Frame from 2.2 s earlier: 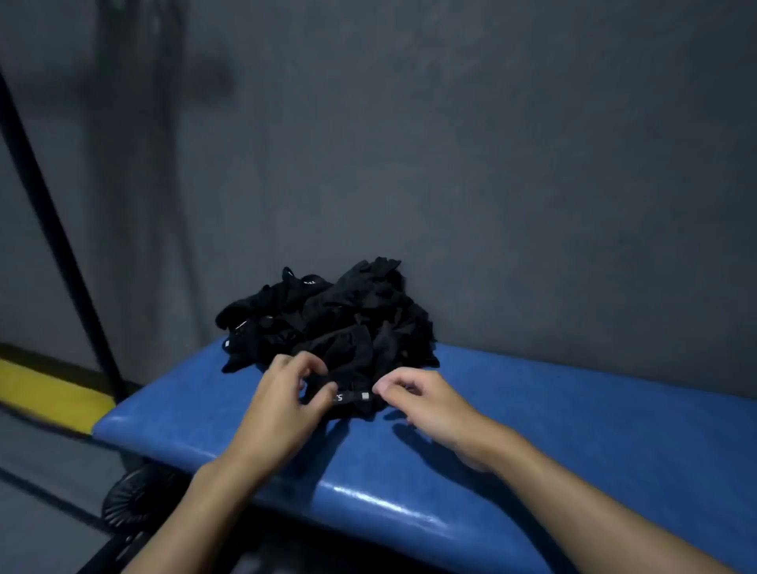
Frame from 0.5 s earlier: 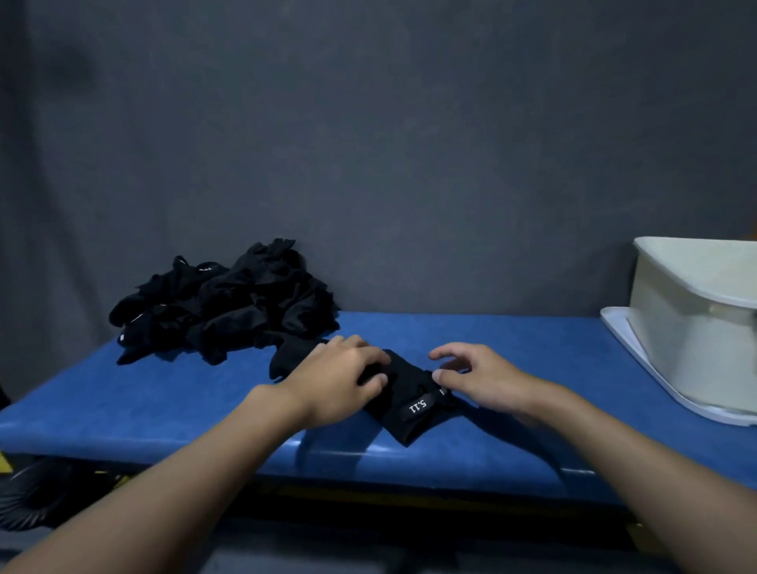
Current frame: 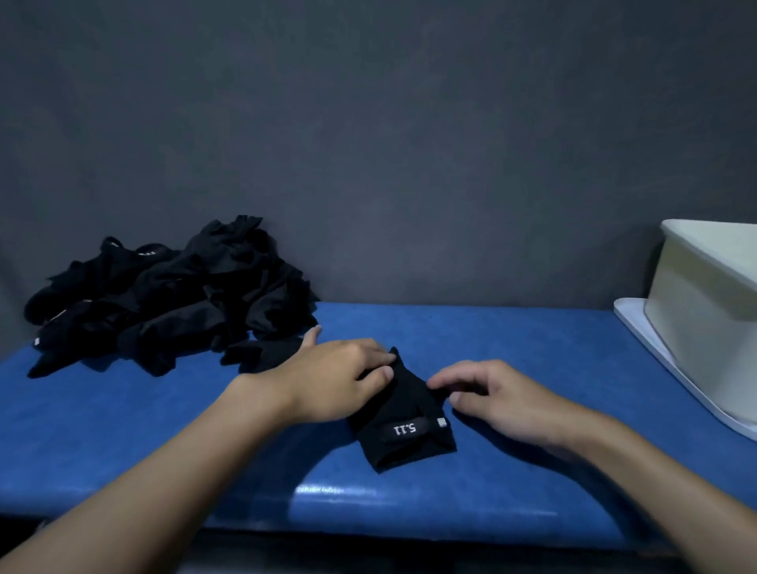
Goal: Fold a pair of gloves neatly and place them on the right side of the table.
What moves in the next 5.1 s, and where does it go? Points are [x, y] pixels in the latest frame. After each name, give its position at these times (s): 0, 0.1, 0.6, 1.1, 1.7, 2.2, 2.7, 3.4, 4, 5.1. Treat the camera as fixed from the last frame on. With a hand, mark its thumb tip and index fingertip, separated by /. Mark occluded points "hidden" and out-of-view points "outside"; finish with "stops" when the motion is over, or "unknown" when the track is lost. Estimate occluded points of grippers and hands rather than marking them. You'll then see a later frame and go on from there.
black fingerless glove: [396, 414] [402, 383] [408, 364] [402, 373] [417, 363] [453, 386] [442, 379] [416, 372] [419, 372] [444, 388]
black fingerless glove: [263, 355] [263, 355] [263, 355] [263, 355] [263, 355] [263, 355] [263, 355] [263, 355] [263, 355] [266, 382]
left hand: [388, 363]/[398, 354] [397, 349]/[412, 327] [417, 402]/[412, 364] [416, 427]/[413, 373] [388, 342]/[389, 357] [392, 340]/[384, 340] [424, 384]/[420, 380] [408, 391]/[399, 341] [416, 395]/[409, 348] [268, 401]/[290, 351]
right hand: [447, 396]/[423, 389] [455, 383]/[433, 374] [465, 368]/[422, 342] [450, 365]/[422, 335] [463, 328]/[462, 322] [471, 323]/[471, 307] [465, 370]/[478, 331] [431, 397]/[434, 343] [434, 405]/[431, 356] [319, 413]/[311, 357]

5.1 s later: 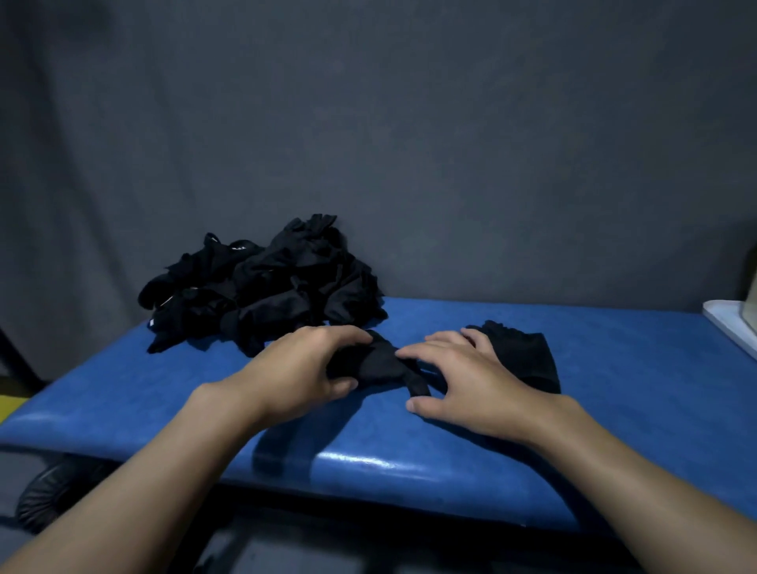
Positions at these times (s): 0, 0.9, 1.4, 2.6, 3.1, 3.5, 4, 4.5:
black fingerless glove: [520, 357] [520, 357] [520, 357] [522, 397] [532, 398] [531, 398] [528, 400] [515, 402]
black fingerless glove: [369, 361] [469, 358] [489, 336] [519, 350] [531, 351] [532, 348] [525, 354] [516, 360]
left hand: [355, 384]/[373, 338] [453, 342]/[442, 307] [451, 279]/[447, 314] [504, 357]/[494, 339] [501, 379]/[505, 358] [504, 372]/[505, 352] [508, 347]/[510, 332] [506, 372]/[496, 338]
right hand: [403, 398]/[392, 345] [477, 317]/[475, 320] [516, 307]/[534, 263] [536, 362]/[537, 341] [543, 396]/[545, 364] [542, 390]/[545, 361] [534, 368]/[533, 338] [521, 384]/[523, 338]

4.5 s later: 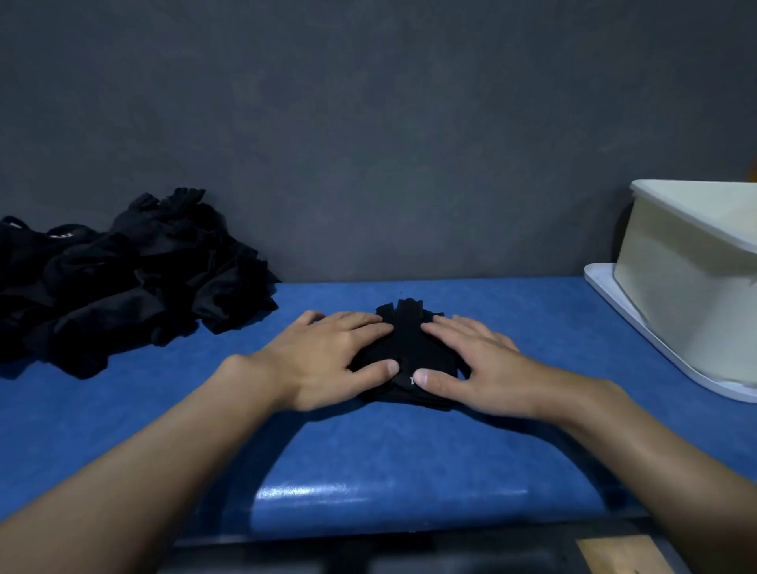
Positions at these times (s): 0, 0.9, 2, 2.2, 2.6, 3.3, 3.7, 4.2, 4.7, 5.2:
black fingerless glove: [407, 393] [403, 392] [411, 359] [409, 349] [416, 368] [422, 435] [421, 436] [421, 434] [423, 441] [419, 442]
black fingerless glove: [407, 346] [402, 344] [409, 333] [409, 335] [415, 343] [417, 376] [418, 371] [415, 368] [416, 372] [417, 378]
left hand: [394, 362]/[393, 321] [387, 364]/[384, 320] [389, 377]/[404, 321] [383, 378]/[397, 315] [390, 350]/[394, 311] [398, 372]/[398, 344] [401, 371]/[392, 324] [398, 376]/[388, 320] [401, 390]/[393, 315] [400, 404]/[406, 372]
right hand: [414, 371]/[420, 318] [418, 374]/[410, 334] [439, 362]/[414, 339] [442, 342]/[422, 335] [435, 363]/[429, 320] [443, 382]/[441, 361] [440, 378]/[442, 350] [437, 385]/[436, 346] [438, 394]/[436, 347] [445, 446]/[431, 401]

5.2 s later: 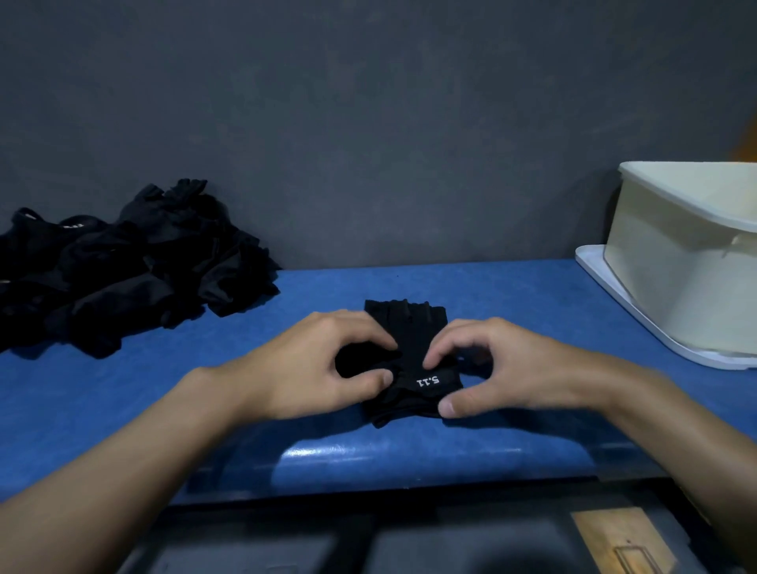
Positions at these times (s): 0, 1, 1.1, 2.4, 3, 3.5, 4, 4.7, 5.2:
black fingerless glove: [408, 400] [409, 368] [409, 363] [405, 342] [402, 341] [425, 323] [503, 285] [513, 273] [514, 268]
black fingerless glove: [409, 349] [407, 339] [405, 337] [401, 321] [401, 322] [424, 305] [504, 270] [516, 259] [517, 255]
left hand: [393, 371]/[400, 345] [391, 402]/[407, 356] [392, 382]/[405, 356] [371, 320]/[374, 291] [385, 338]/[387, 314] [410, 326]/[410, 297] [494, 282]/[493, 259] [510, 266]/[501, 250] [515, 264]/[505, 245]
right hand: [435, 409]/[422, 370] [439, 380]/[427, 355] [438, 376]/[424, 345] [419, 312]/[421, 299] [415, 345]/[409, 321] [440, 327]/[435, 298] [523, 278]/[520, 256] [524, 265]/[536, 245] [527, 263]/[538, 238]

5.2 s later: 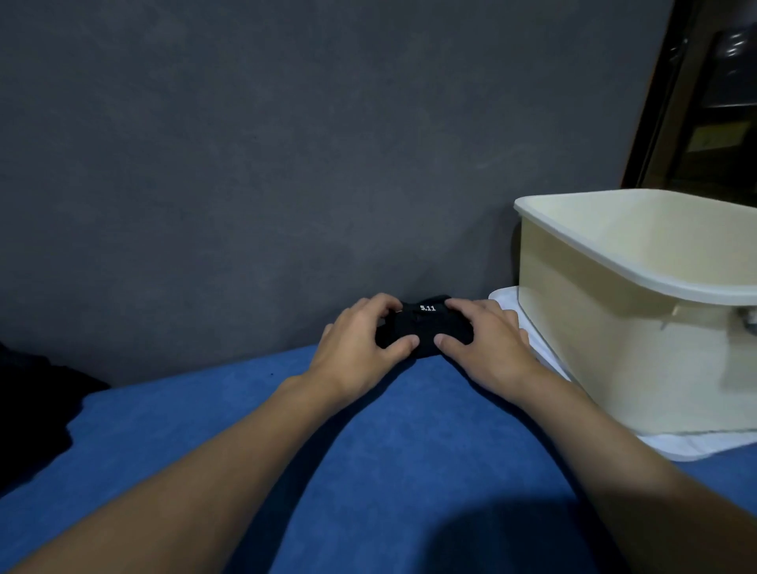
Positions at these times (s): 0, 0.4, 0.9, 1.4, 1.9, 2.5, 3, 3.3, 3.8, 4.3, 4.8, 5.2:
black fingerless glove: [423, 333] [428, 332] [398, 340] [424, 334] stops
black fingerless glove: [423, 316] [426, 314] [403, 321] [420, 317] stops
black fingerless glove: hidden hidden hidden outside outside [53, 468] [181, 462] [167, 463] [161, 460] [157, 453] [130, 478] [106, 496]
left hand: [419, 337]/[405, 311] [417, 333]/[405, 302] [336, 357]/[324, 328] outside outside outside/[11, 426] [98, 480]/[127, 453] [104, 486]/[115, 431] [92, 462]/[93, 432] [66, 451]/[56, 450] [53, 496]/[86, 465] [61, 517]/[67, 509]
right hand: [436, 329]/[444, 294] [440, 331]/[448, 291] [393, 343]/[396, 304] outside outside [110, 439]/[128, 401] [225, 426]/[230, 377] [172, 477]/[225, 397] [211, 443]/[230, 393] [227, 438]/[250, 387] [166, 473]/[199, 412] [98, 557]/[133, 449]

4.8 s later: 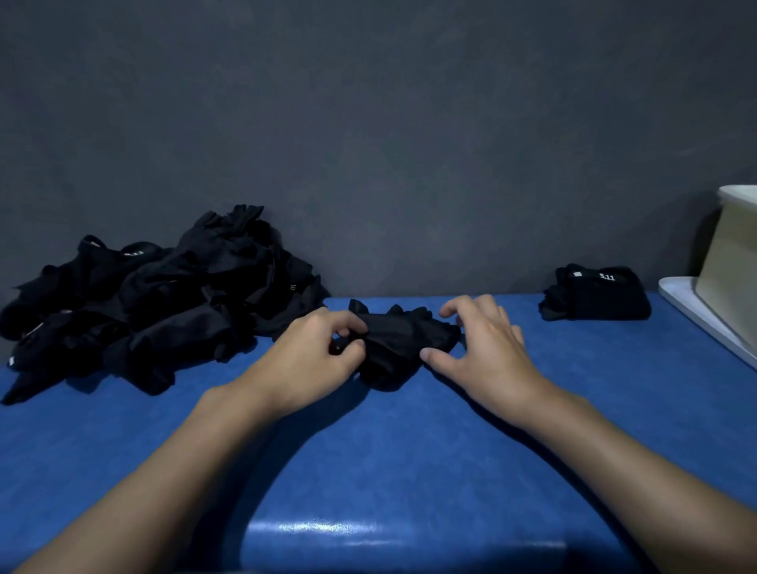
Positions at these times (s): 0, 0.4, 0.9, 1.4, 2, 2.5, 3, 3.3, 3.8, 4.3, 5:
black fingerless glove: [396, 343] [393, 347] [398, 349] [402, 364] [401, 366] [408, 369] [407, 372] [417, 373] [408, 371] stops
black fingerless glove: [286, 314] [286, 314] [286, 314] [286, 314] [286, 314] [286, 314] [286, 314] [286, 314] [286, 314] [300, 317] [313, 319]
left hand: [361, 340]/[369, 329] [375, 350]/[368, 350] [375, 372]/[358, 374] [388, 343]/[380, 313] [400, 398]/[385, 334] [400, 375]/[385, 330] [407, 413]/[392, 341] [416, 420]/[409, 351] [369, 346]/[368, 326] [329, 352]/[313, 335] [347, 340]/[353, 324]
right hand: [419, 345]/[437, 313] [396, 377]/[406, 324] [433, 364]/[422, 358] [410, 354]/[412, 318] [413, 395]/[402, 325] [411, 359]/[406, 311] [425, 399]/[413, 340] [440, 404]/[424, 346] [427, 390]/[415, 338] [417, 384]/[407, 342] [410, 375]/[401, 344]

